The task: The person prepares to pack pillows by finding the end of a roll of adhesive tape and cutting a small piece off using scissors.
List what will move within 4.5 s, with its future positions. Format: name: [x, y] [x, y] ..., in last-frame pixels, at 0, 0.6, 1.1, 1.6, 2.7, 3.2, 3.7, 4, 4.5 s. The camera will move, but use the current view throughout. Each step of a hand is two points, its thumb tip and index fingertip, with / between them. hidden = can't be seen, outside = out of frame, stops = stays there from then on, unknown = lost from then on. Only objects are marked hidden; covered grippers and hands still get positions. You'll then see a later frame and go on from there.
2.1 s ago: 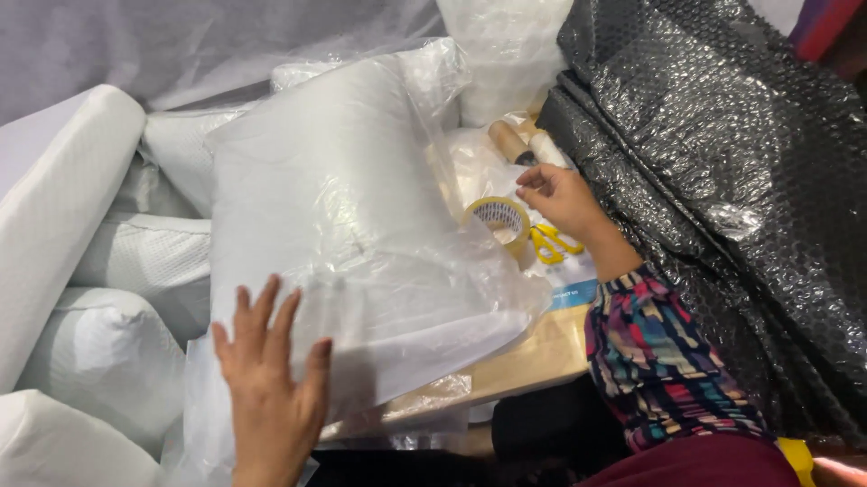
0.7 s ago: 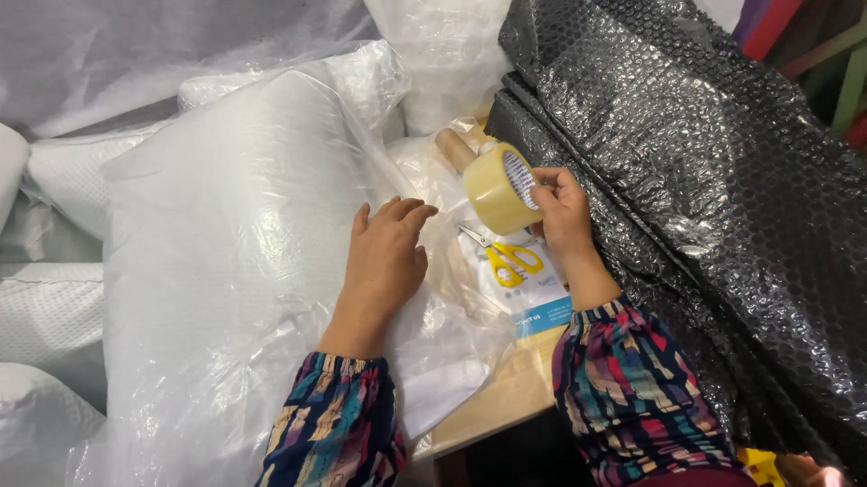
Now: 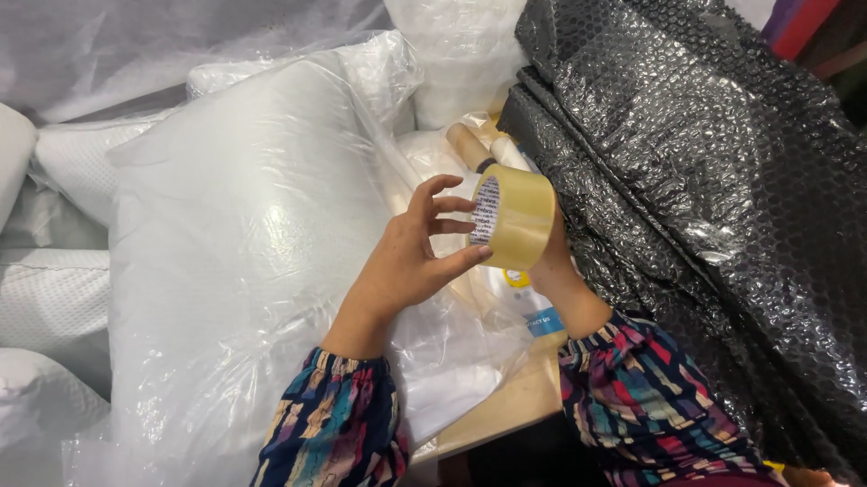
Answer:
roll of clear yellowish tape: [512, 216] [482, 231] [473, 243] [473, 248] [481, 270] [490, 277] stops
left hand: [490, 254]/[458, 179] [482, 268]/[473, 199] [480, 264]/[463, 203] [479, 265]/[459, 207] [484, 281]/[475, 231] [481, 256]/[476, 222] [476, 245]/[480, 238] [477, 253]/[486, 247] [473, 254]/[471, 258]
right hand: [519, 201]/[521, 192] [490, 227]/[509, 197] [486, 257]/[473, 241] [485, 244]/[483, 243] [501, 223]/[495, 227] [494, 233]/[491, 232] [493, 235]/[493, 236] [497, 238]/[496, 240] [497, 243]/[495, 229]

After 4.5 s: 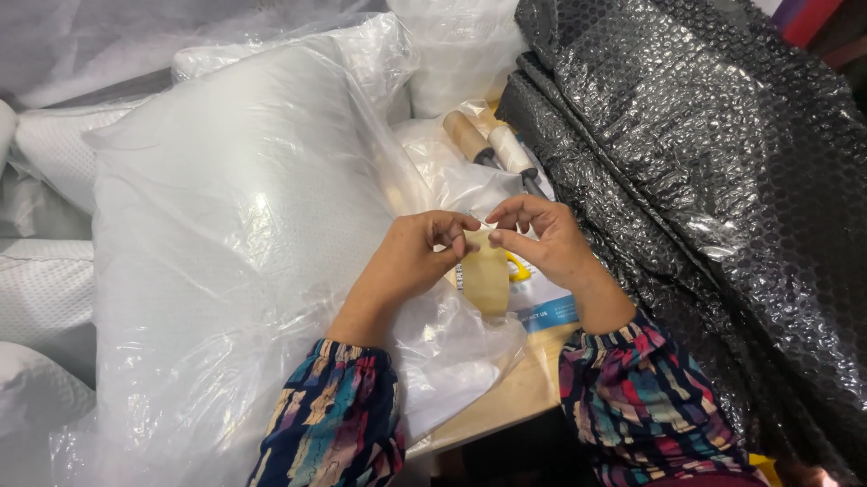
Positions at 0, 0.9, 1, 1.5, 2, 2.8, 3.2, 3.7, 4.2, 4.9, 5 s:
roll of clear yellowish tape: [484, 273] [479, 265] [477, 265] [469, 263] [464, 251] [463, 259] [464, 262] stops
yellow-handled scissors: [516, 265] [516, 265] [508, 253] [505, 245] [502, 200] [516, 224] stops
left hand: [469, 248]/[467, 252] [462, 240]/[474, 225] [461, 242]/[472, 223] [458, 237]/[465, 217] [454, 226]/[459, 207] [454, 233]/[464, 208] [455, 236]/[467, 211] [457, 240]/[470, 216] stops
right hand: [494, 236]/[491, 222] [513, 239]/[519, 229] [513, 254]/[518, 245] [518, 254]/[519, 240] [529, 227]/[521, 192] [544, 262]/[534, 215] [541, 265]/[529, 219] [543, 262]/[531, 223] [551, 251]/[530, 221] stops

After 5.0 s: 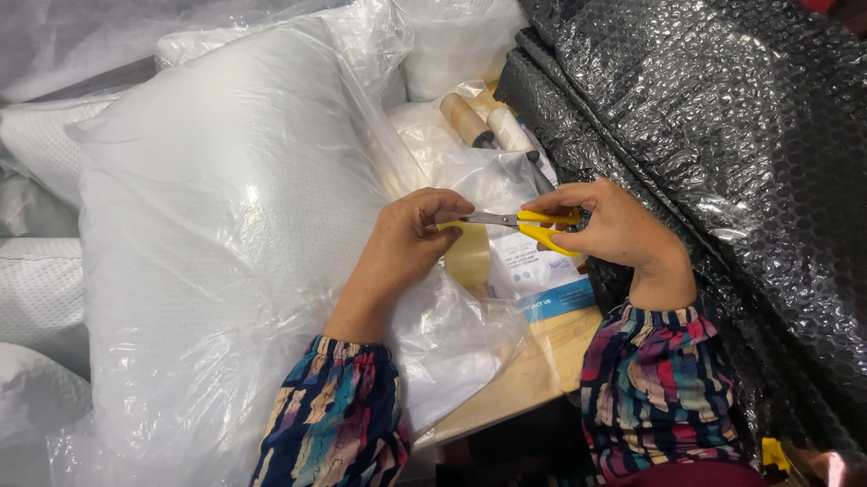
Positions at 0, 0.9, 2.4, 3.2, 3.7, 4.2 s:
roll of clear yellowish tape: [466, 256] [467, 256] [491, 257] stops
yellow-handled scissors: [518, 221] [505, 224] [523, 244] [532, 262] stops
small piece of clear tape: hidden hidden [482, 204] [469, 261] [502, 209] [444, 272]
left hand: [456, 233]/[469, 207] [457, 233]/[472, 210] [464, 218]/[478, 201] [446, 280]/[460, 277] [365, 340]/[372, 332] [381, 385]/[363, 405]
right hand: [548, 243]/[526, 210] [535, 248]/[516, 215] [530, 251]/[519, 239] [476, 253]/[473, 243] [526, 216]/[518, 213] [467, 276]/[442, 250]

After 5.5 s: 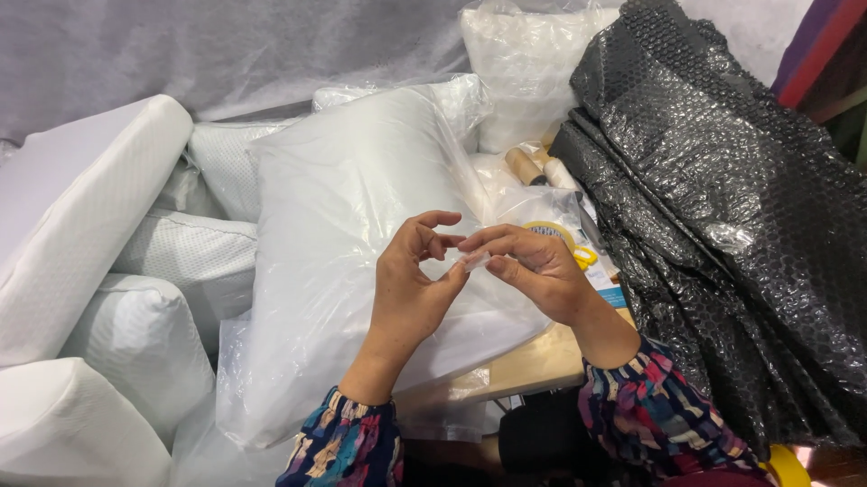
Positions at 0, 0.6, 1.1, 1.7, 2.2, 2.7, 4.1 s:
small piece of clear tape: [474, 258] [510, 232] [507, 240] [567, 211] [576, 210] [580, 212] [585, 222]
left hand: [473, 262]/[446, 263] [458, 251]/[442, 244] [490, 240]/[481, 220] [541, 209]/[539, 194] [604, 252]/[619, 246] [586, 288]/[583, 272] [582, 296]/[589, 266]
right hand: [486, 260]/[466, 257] [522, 234]/[500, 205] [527, 243]/[496, 228] [586, 213]/[549, 214] [583, 200]/[570, 221] [583, 211]/[577, 237] [594, 223]/[592, 218]

